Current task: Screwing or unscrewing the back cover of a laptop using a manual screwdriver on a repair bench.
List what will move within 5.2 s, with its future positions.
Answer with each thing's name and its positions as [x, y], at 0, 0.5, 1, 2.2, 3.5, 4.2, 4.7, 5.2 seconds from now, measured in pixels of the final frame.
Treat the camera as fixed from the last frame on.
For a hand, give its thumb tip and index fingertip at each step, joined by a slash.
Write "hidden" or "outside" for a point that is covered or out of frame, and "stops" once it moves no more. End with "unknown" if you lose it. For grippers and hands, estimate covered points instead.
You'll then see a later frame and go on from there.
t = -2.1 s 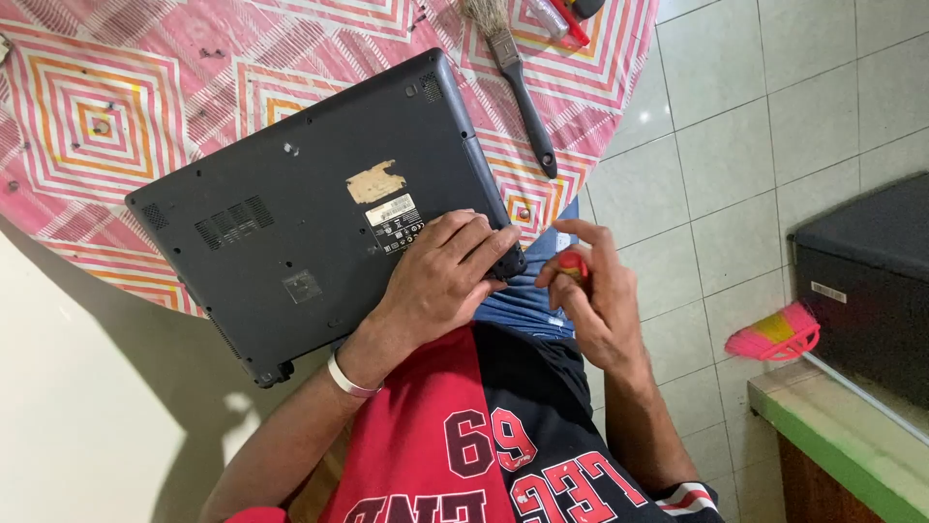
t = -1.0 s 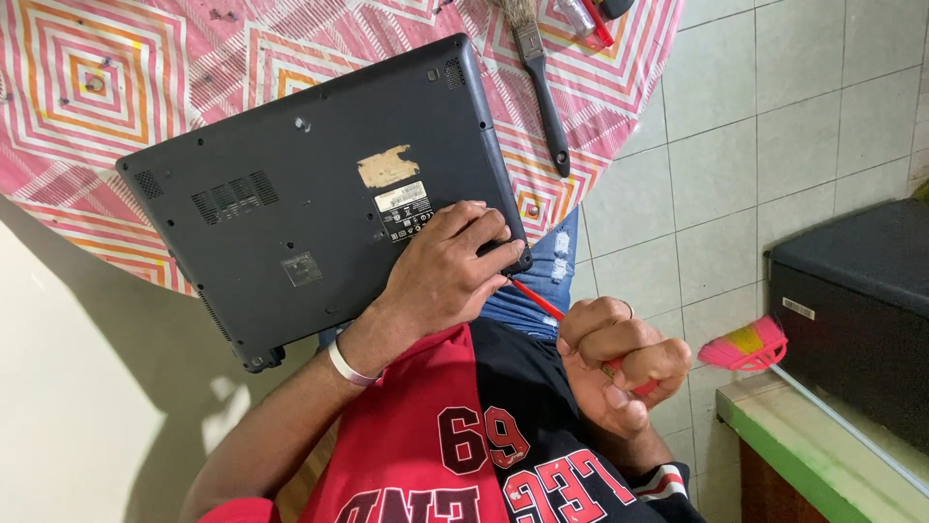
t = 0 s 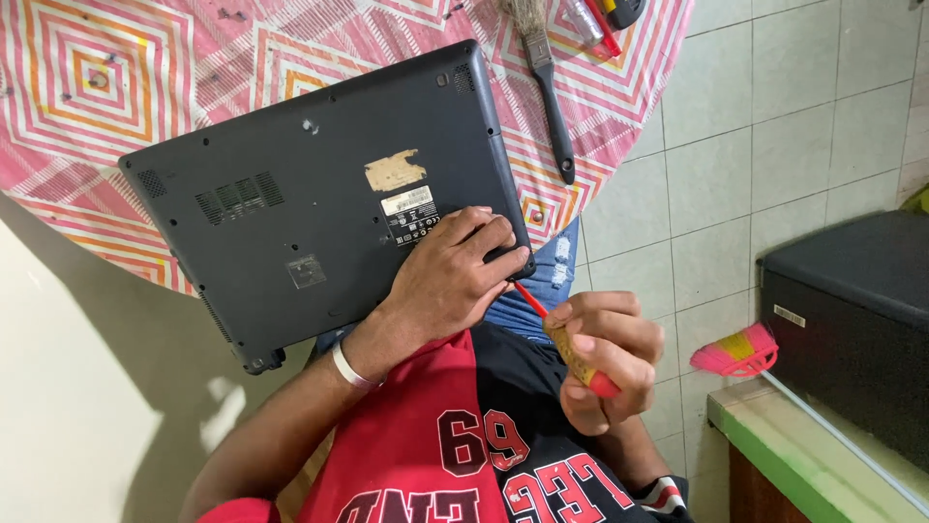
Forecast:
black laptop: [324, 203] [322, 207] [324, 208] [322, 219] [316, 227] [320, 229] [323, 223] [323, 236]
red screwdriver with tan handle: [565, 333] [567, 321] [556, 331] [574, 317] [563, 335] [570, 344] [544, 343] [550, 344]
left hand: [505, 284]/[520, 256] [516, 278]/[523, 254] [517, 277]/[521, 258] [527, 311]/[536, 283] [537, 312]/[532, 310] [525, 300]/[519, 309] [526, 307]/[526, 306] [494, 311]/[506, 264]
right hand: [583, 382]/[580, 346] [602, 377]/[599, 330] [554, 367]/[573, 344] [542, 324]/[559, 312] [544, 355]/[573, 311] [554, 350]/[606, 317] [529, 340]/[550, 321] [531, 355]/[561, 306]

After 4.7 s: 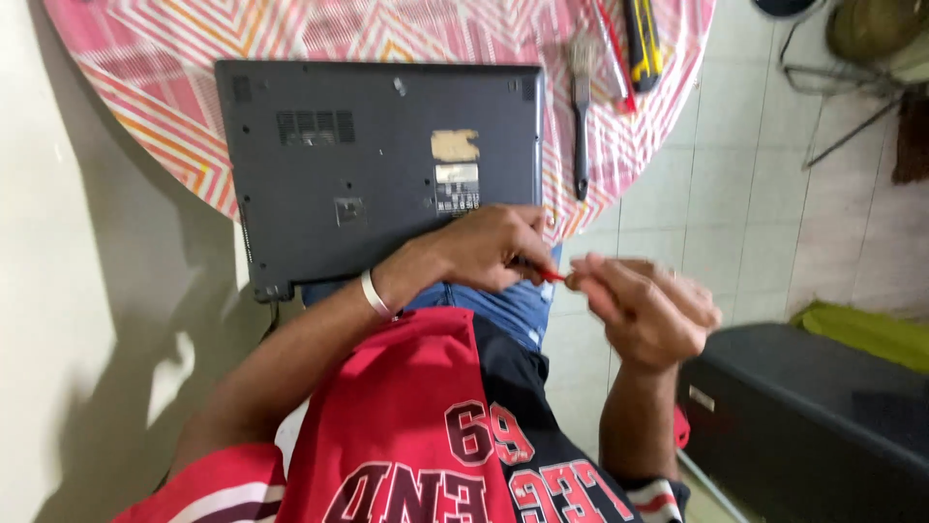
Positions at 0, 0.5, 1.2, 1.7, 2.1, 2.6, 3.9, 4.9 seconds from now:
black laptop: [382, 171] [389, 176] [398, 174] [361, 149] [355, 83] [363, 59] [362, 58] [360, 69]
red screwdriver with tan handle: [584, 282] [590, 281] [570, 301] [543, 273] [543, 209] [592, 128] [580, 161] [582, 171]
left hand: [541, 283]/[542, 282] [520, 275]/[541, 233] [248, 169]/[227, 191] [208, 134]/[177, 154] [205, 81]/[172, 97] [537, 176]/[545, 151] [527, 176]/[518, 186] [528, 188]/[520, 197]
right hand: [574, 275]/[589, 267] [577, 283]/[600, 256] [546, 245]/[543, 227] [512, 236]/[519, 213] [513, 174]/[519, 153] [556, 92]/[560, 94] [524, 168]/[523, 154] [541, 171]/[569, 170]

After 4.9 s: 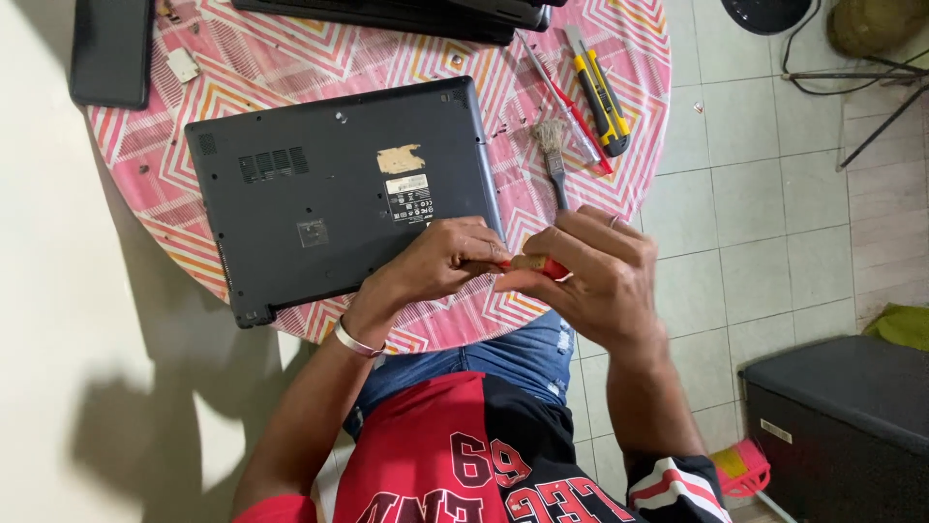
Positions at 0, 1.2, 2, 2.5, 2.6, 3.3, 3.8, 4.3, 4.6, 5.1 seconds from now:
red screwdriver with tan handle: [534, 264] [513, 261] [523, 254] [521, 273] [511, 257] [505, 273] [518, 258] [532, 256] [530, 267] [541, 263]
right hand: [495, 272]/[526, 262] [489, 270]/[505, 249] [503, 270]/[508, 229] [487, 293]/[519, 265] [525, 287]/[498, 238] [539, 283]/[511, 270] [533, 282]/[508, 244] [512, 281]/[503, 214] [493, 290]/[505, 259] [538, 277]/[527, 265]

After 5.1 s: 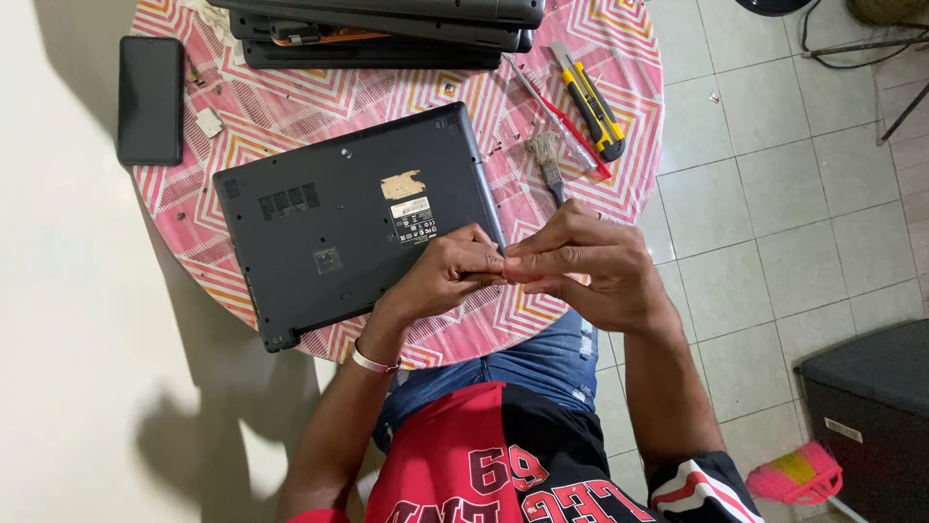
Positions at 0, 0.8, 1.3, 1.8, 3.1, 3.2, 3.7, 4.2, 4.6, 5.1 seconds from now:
red screwdriver with tan handle: [523, 270] [523, 261] [548, 260] [532, 267] [532, 268] [531, 268] [519, 255] [515, 264] [509, 266] [495, 277]
left hand: [504, 279]/[513, 278] [501, 275]/[506, 276] [175, 131]/[100, 102] [177, 94]/[119, 96] [503, 263]/[502, 259] [508, 275]/[503, 269] [506, 271]/[511, 269] [508, 278]/[512, 276] [504, 276]/[509, 276] [507, 288]/[492, 292]
right hand: [521, 283]/[510, 273] [492, 294]/[500, 240] [583, 220]/[585, 202] [554, 231]/[555, 211] [561, 230]/[560, 208] [560, 229]/[561, 208] [488, 279]/[522, 215] [510, 269]/[505, 242] [508, 275]/[496, 253] [469, 291]/[491, 265]

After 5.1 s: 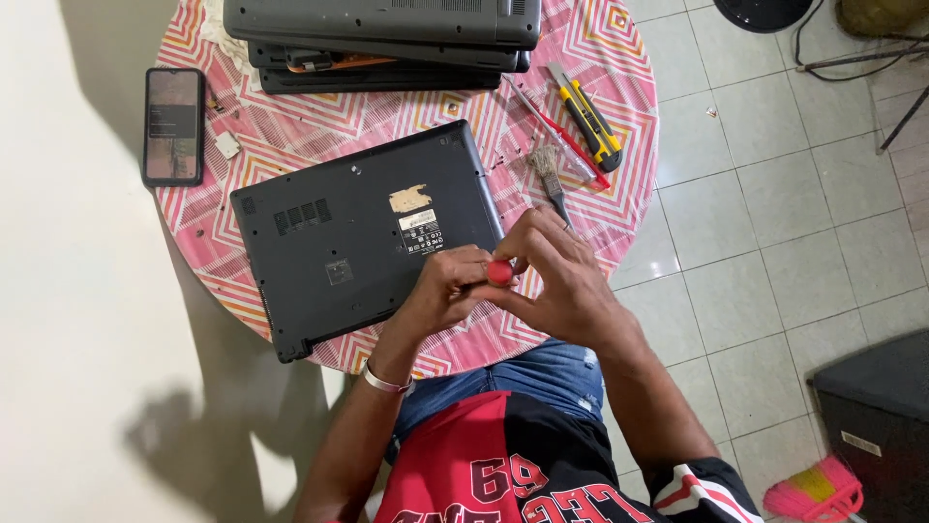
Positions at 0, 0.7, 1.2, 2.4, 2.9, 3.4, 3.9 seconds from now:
red screwdriver with tan handle: [498, 273] [510, 270] [496, 269] [505, 272] [519, 277] [592, 268] [546, 241]
left hand: [510, 288]/[496, 293] [499, 280]/[496, 292] [500, 278]/[492, 292] [508, 282]/[513, 280] [512, 282]/[509, 286] [434, 263]/[448, 246] [257, 276]/[242, 270]
right hand: [473, 287]/[494, 262] [512, 265]/[496, 263] [512, 272]/[485, 279] [503, 279]/[504, 270] [513, 288]/[523, 281] [660, 231]/[644, 247] [541, 277]/[561, 218]

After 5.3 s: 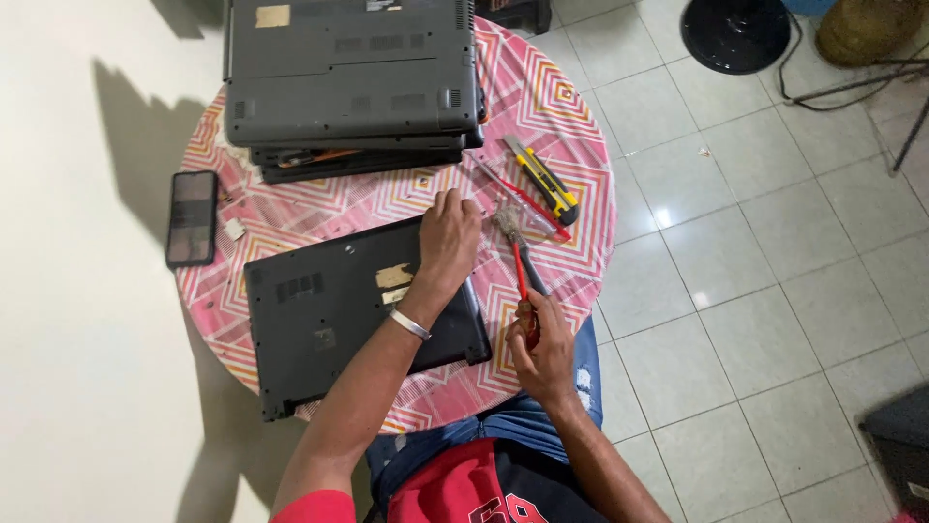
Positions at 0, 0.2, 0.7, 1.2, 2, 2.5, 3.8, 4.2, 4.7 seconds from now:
red screwdriver with tan handle: [525, 298] [527, 298] [523, 305] [517, 305] [514, 306] [515, 294] [444, 231] [434, 228] [444, 215]
tiny screw: hidden hidden [428, 262] [442, 247] [458, 244] [455, 251] hidden hidden hidden
left hand: [469, 222]/[467, 217] [454, 210]/[448, 211] [422, 248]/[426, 246] [435, 241]/[440, 244] [456, 243]/[452, 242] [445, 255]/[454, 251] [443, 252]/[452, 243] [444, 248]/[452, 240] [428, 244]/[445, 238]
right hand: [521, 331]/[525, 290] [521, 333]/[527, 292] [518, 329]/[520, 291] [519, 332]/[519, 291] [514, 332]/[515, 298] [525, 319]/[511, 273] [434, 244]/[432, 207] [410, 244]/[423, 217] [413, 223]/[422, 205]

